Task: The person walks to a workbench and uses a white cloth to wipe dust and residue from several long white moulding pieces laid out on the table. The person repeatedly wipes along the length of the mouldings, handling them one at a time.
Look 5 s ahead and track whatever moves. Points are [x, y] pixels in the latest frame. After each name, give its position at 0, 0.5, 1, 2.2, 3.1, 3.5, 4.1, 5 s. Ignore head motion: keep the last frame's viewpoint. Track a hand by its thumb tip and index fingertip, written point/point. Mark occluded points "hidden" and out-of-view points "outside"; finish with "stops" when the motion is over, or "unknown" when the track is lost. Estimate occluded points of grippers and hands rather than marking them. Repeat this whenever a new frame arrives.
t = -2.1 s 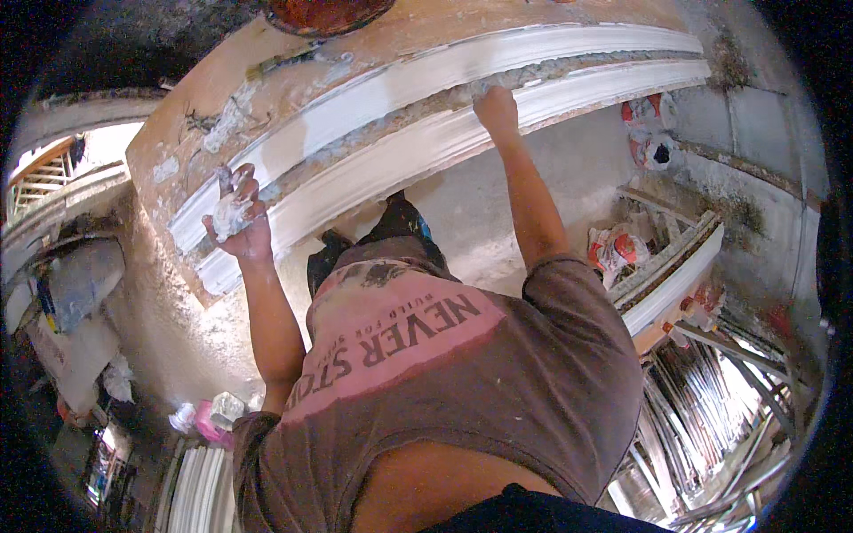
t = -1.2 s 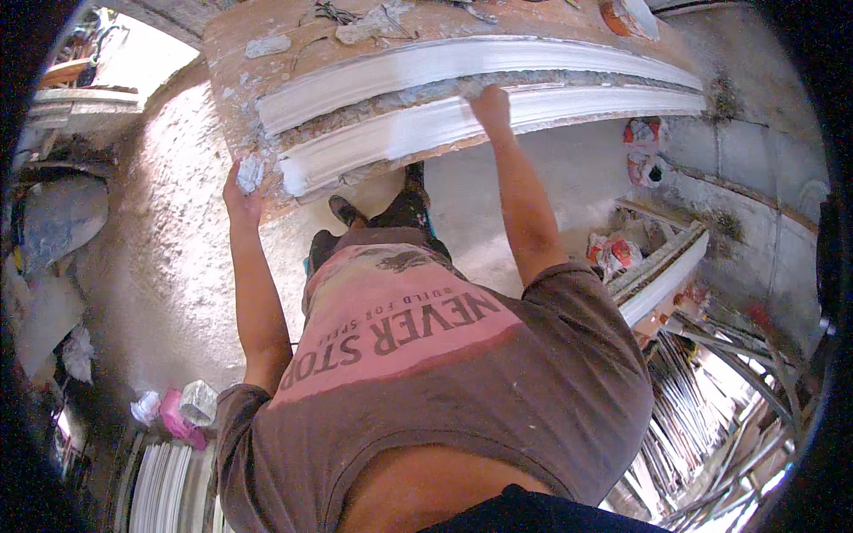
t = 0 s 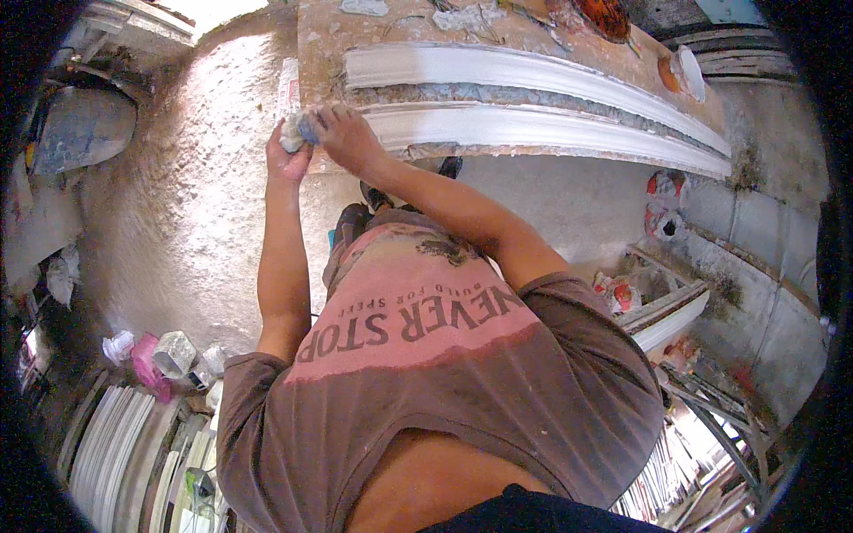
white lump of plaster: [293, 135] [295, 109] [470, 76] [456, 125] [401, 162] [498, 157] [566, 142] [469, 233]
small blue scraper: [309, 128] hidden hidden [495, 83] [396, 87] [522, 93] [591, 103] [416, 91]
left hand: [284, 123]/[296, 114] [260, 106]/[289, 84] [452, 57]/[476, 42] [457, 117]/[448, 105] [382, 170]/[381, 151] [499, 156]/[481, 141] [556, 135]/[560, 123] [438, 251]/[445, 227]
right hand: [323, 131]/[318, 117] [433, 102]/[432, 102] [586, 113]/[586, 114] [493, 98]/[483, 74] [397, 77]/[396, 75] [528, 87]/[521, 83] [600, 103]/[588, 96] [421, 85]/[412, 83]

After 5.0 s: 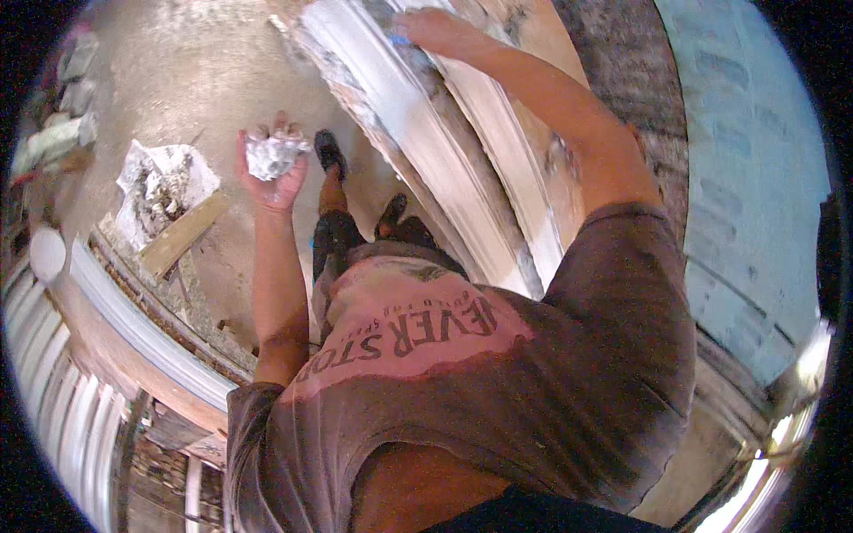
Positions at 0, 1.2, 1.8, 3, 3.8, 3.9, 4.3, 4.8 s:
white lump of plaster: [272, 156] [412, 196] [272, 133] [294, 95] [292, 88] [294, 91] [309, 94] [333, 116]
small blue scraper: [400, 37] [444, 208] [294, 52] [318, 87] [324, 42] [319, 34] [331, 58] [372, 93]
left hand: [233, 140]/[258, 119] [407, 180]/[427, 174] [253, 134]/[266, 116] [294, 92]/[293, 79] [305, 86]/[291, 74] [310, 91]/[295, 76] [320, 98]/[315, 80] [354, 123]/[356, 107]
right hand: [409, 37]/[406, 29] [455, 212]/[452, 196] [310, 77]/[307, 69] [344, 88]/[325, 75] [337, 36]/[338, 32] [331, 25]/[334, 21] [341, 52]/[346, 42] [375, 97]/[384, 88]

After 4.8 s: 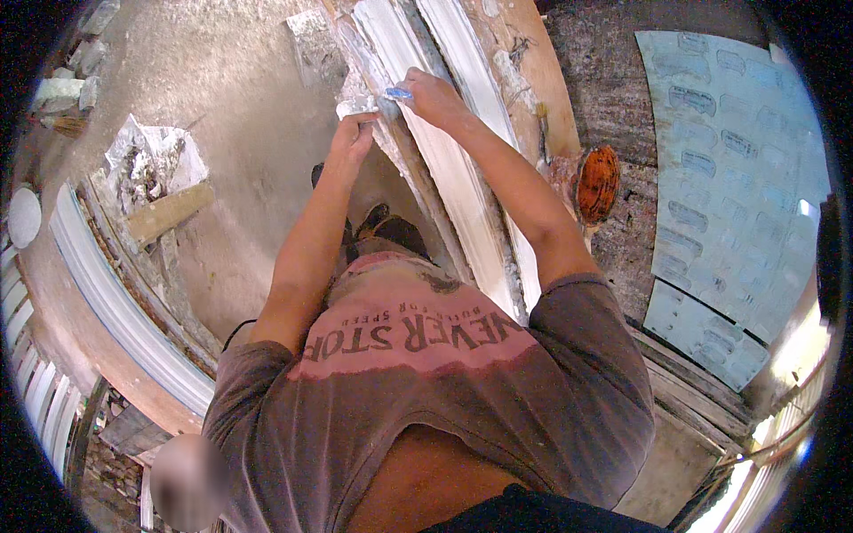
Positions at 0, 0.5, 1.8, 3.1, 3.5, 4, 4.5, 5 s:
white lump of plaster: [356, 108] [379, 165] [360, 201] [400, 240] [380, 240] [374, 243] [431, 280] [418, 266]
small blue scraper: [399, 93] [430, 186] [401, 202] [417, 251] [407, 191] [439, 235] [485, 323] [442, 293]
left hand: [374, 118]/[378, 104] [394, 175]/[392, 162] [353, 193]/[356, 185] [410, 246]/[406, 235] [379, 241]/[378, 229] [365, 233]/[373, 226] [431, 275]/[433, 270] [416, 264]/[420, 256]
right hand: [401, 97]/[409, 91] [440, 179]/[442, 173] [420, 202]/[408, 191] [432, 256]/[425, 243] [427, 191]/[419, 182] [442, 228]/[440, 222] [492, 325]/[490, 319] [452, 301]/[454, 287]

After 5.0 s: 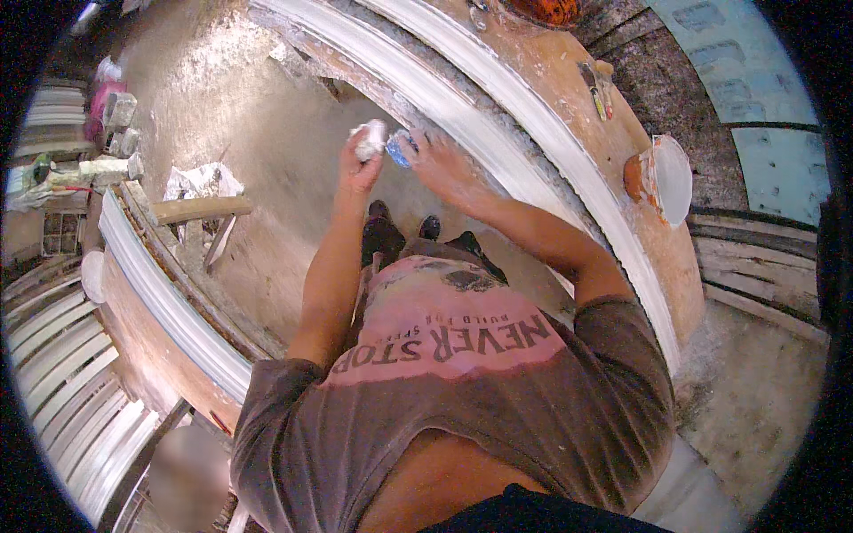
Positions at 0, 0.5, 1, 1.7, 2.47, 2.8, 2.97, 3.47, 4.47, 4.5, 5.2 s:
white lump of plaster: [371, 139] [385, 171] [450, 206] [432, 174] [413, 134] [473, 177] [499, 209] [575, 296] [626, 376] [625, 375] [599, 373]
small blue scraper: [400, 152] [403, 117] [430, 143] [475, 190] [415, 103] [471, 155] [495, 187] [573, 273] [637, 367] [637, 368] [622, 393]
left hand: [363, 134]/[369, 128] [375, 158]/[385, 157] [444, 186]/[457, 190] [447, 188]/[434, 164] [433, 130]/[415, 123] [491, 177]/[472, 168] [518, 209]/[499, 200] [588, 297]/[579, 288] [629, 383]/[628, 372] [628, 383]/[628, 372] [589, 377]/[597, 369]
right hand: [420, 160]/[413, 141] [404, 131]/[407, 121] [487, 204]/[491, 193] [493, 196]/[481, 179] [425, 98]/[426, 95] [481, 148]/[480, 144] [509, 182]/[506, 177] [581, 270]/[581, 263] [641, 369]/[641, 362] [643, 371]/[644, 363] [628, 395]/[625, 388]

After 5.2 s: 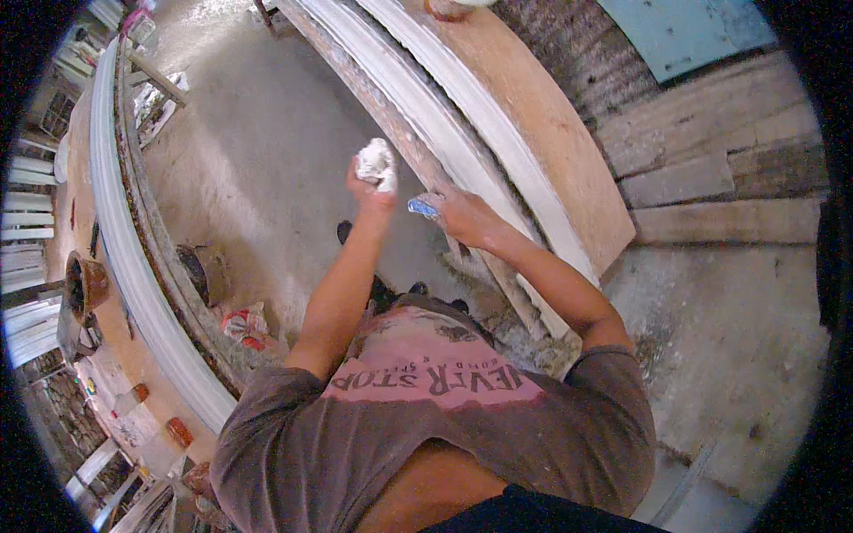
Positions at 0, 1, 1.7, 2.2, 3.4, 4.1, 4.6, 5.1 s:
white lump of plaster: [376, 164] [310, 131] [318, 148] [314, 145] [315, 147] [317, 148] [318, 149] [340, 142]
small blue scraper: [424, 208] [405, 117] [408, 152] [444, 170] [497, 267] [426, 180] [447, 220] [405, 172]
left hand: [352, 157]/[365, 144] [291, 121]/[308, 115] [303, 133]/[321, 131] [298, 133]/[316, 129] [301, 130]/[318, 127] [303, 132]/[319, 130] [304, 135]/[319, 133] [330, 122]/[346, 125]
right hand: [439, 218]/[429, 200] [413, 110]/[413, 104] [416, 141]/[420, 140] [454, 168]/[451, 164] [511, 268]/[502, 255] [438, 175]/[435, 171] [457, 233]/[455, 223] [421, 171]/[422, 165]

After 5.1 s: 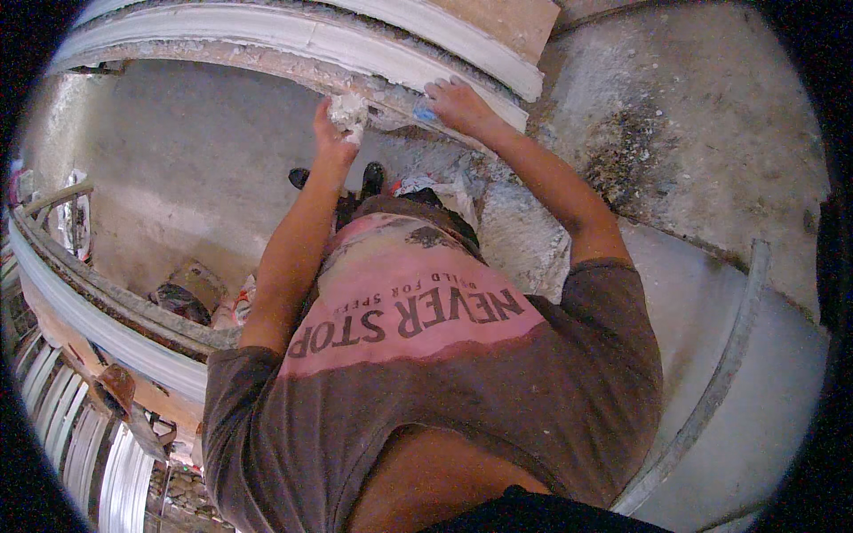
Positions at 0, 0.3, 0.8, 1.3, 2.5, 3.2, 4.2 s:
white lump of plaster: [348, 113] [344, 119] [253, 103] [170, 118] hidden hidden hidden
small blue scraper: [426, 115] [433, 112] [344, 107] [211, 57] hidden hidden hidden
left hand: [326, 99]/[343, 94] [320, 106]/[337, 94] [224, 108]/[236, 85] [154, 123]/[158, 109] unknown
right hand: [442, 109]/[440, 102] [451, 116]/[446, 105] [368, 106]/[347, 98] [219, 46]/[217, 46] unknown

